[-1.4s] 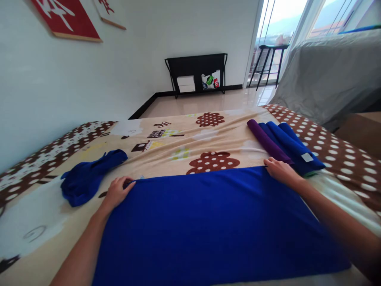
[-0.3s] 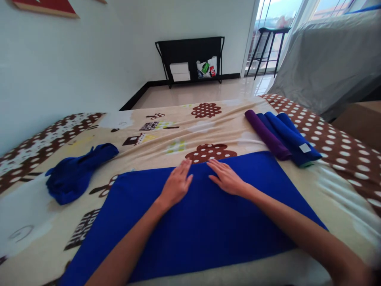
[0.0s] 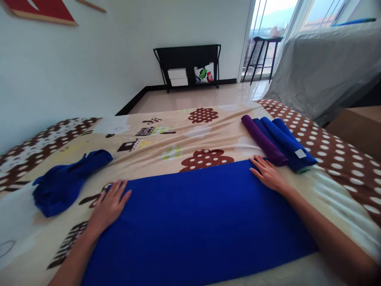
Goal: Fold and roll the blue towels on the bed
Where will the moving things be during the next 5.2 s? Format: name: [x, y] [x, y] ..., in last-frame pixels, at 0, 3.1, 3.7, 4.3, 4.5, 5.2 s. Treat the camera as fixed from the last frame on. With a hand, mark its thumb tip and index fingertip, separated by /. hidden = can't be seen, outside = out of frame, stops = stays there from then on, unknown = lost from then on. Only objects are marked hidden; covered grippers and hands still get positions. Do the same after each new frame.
left hand: [133, 193]/[131, 181] [122, 227]/[119, 205] [110, 197]/[110, 186] [199, 189]/[199, 174] [153, 191]/[153, 179] [197, 221]/[200, 199]
right hand: [250, 170]/[248, 158] [258, 212]/[252, 189] [257, 171]/[253, 159] [202, 189]/[199, 175] [242, 174]/[239, 162] [229, 210]/[224, 190]

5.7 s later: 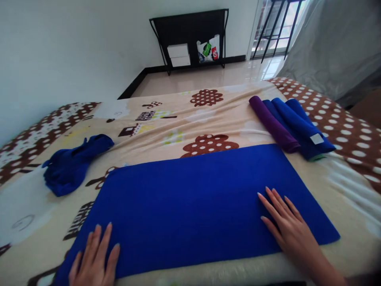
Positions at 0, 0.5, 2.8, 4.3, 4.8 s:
blue towel: [196, 205] [202, 208] [163, 95] [207, 197] [209, 202]
right hand: [271, 221]/[268, 196] [271, 256]/[264, 237] [342, 33]/[333, 24] [274, 232]/[272, 216] [283, 246]/[279, 233]

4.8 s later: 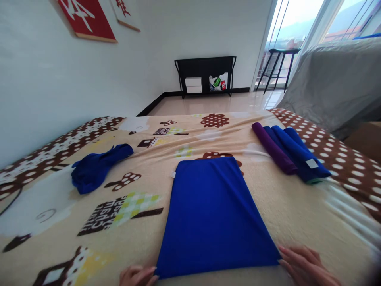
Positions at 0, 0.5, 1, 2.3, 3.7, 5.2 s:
right hand: [284, 264]/[279, 249] [260, 236]/[255, 221] [246, 237]/[244, 211] [219, 171]/[218, 160] [279, 253]/[267, 247] [262, 261]/[254, 238]

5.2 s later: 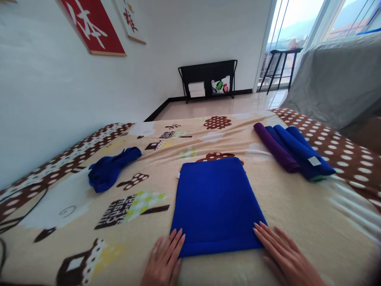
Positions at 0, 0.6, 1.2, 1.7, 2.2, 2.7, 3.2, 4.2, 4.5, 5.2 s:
blue towel: [215, 205] [215, 204] [214, 200] [214, 202] [215, 200] [215, 201] [214, 201] [214, 194] stops
left hand: [178, 258]/[188, 240] [164, 256]/[176, 246] [200, 235]/[206, 228] [179, 243]/[182, 238] [207, 232]/[213, 217] [187, 242]/[199, 223] [182, 246]/[186, 228] [195, 227]/[200, 211] [206, 223]/[210, 205] [186, 213]/[189, 197]
right hand: [264, 257]/[255, 234] [270, 243]/[261, 234] [240, 236]/[230, 227] [259, 232]/[252, 224] [230, 238]/[217, 223] [255, 232]/[240, 216] [259, 235]/[251, 214] [243, 222]/[235, 206] [227, 226]/[221, 206] [245, 207]/[241, 189]

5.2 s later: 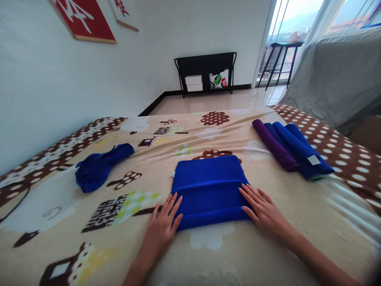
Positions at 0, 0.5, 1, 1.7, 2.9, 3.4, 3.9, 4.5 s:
blue towel: [210, 192] [210, 192] [212, 206] [211, 199] [212, 203] [212, 204] [212, 203] [212, 207]
left hand: [181, 214]/[184, 197] [167, 227]/[179, 217] [164, 241]/[176, 230] [195, 229]/[204, 209] [181, 175]/[180, 171] [192, 180]/[194, 171] [170, 220]/[179, 204] [172, 231]/[182, 224]
right hand: [243, 207]/[239, 189] [255, 212]/[245, 208] [260, 224]/[252, 222] [220, 228]/[216, 208] [237, 167]/[238, 166] [224, 175]/[221, 165] [256, 206]/[247, 191] [253, 220]/[248, 221]

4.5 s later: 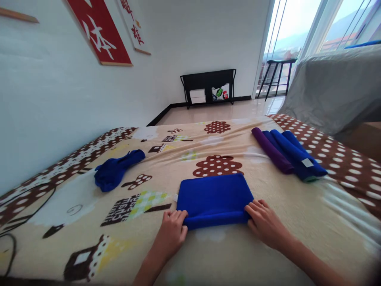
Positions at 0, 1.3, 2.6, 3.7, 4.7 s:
blue towel: [215, 203] [214, 200] [213, 193] [213, 200] [211, 204]
left hand: [181, 223]/[189, 217] [197, 205]/[198, 192] [179, 216]/[188, 204] [200, 201]/[199, 189] [188, 211]/[197, 198]
right hand: [252, 215]/[247, 216] [233, 198]/[231, 187] [251, 203]/[240, 195] [226, 200]/[225, 187] [239, 206]/[227, 196]

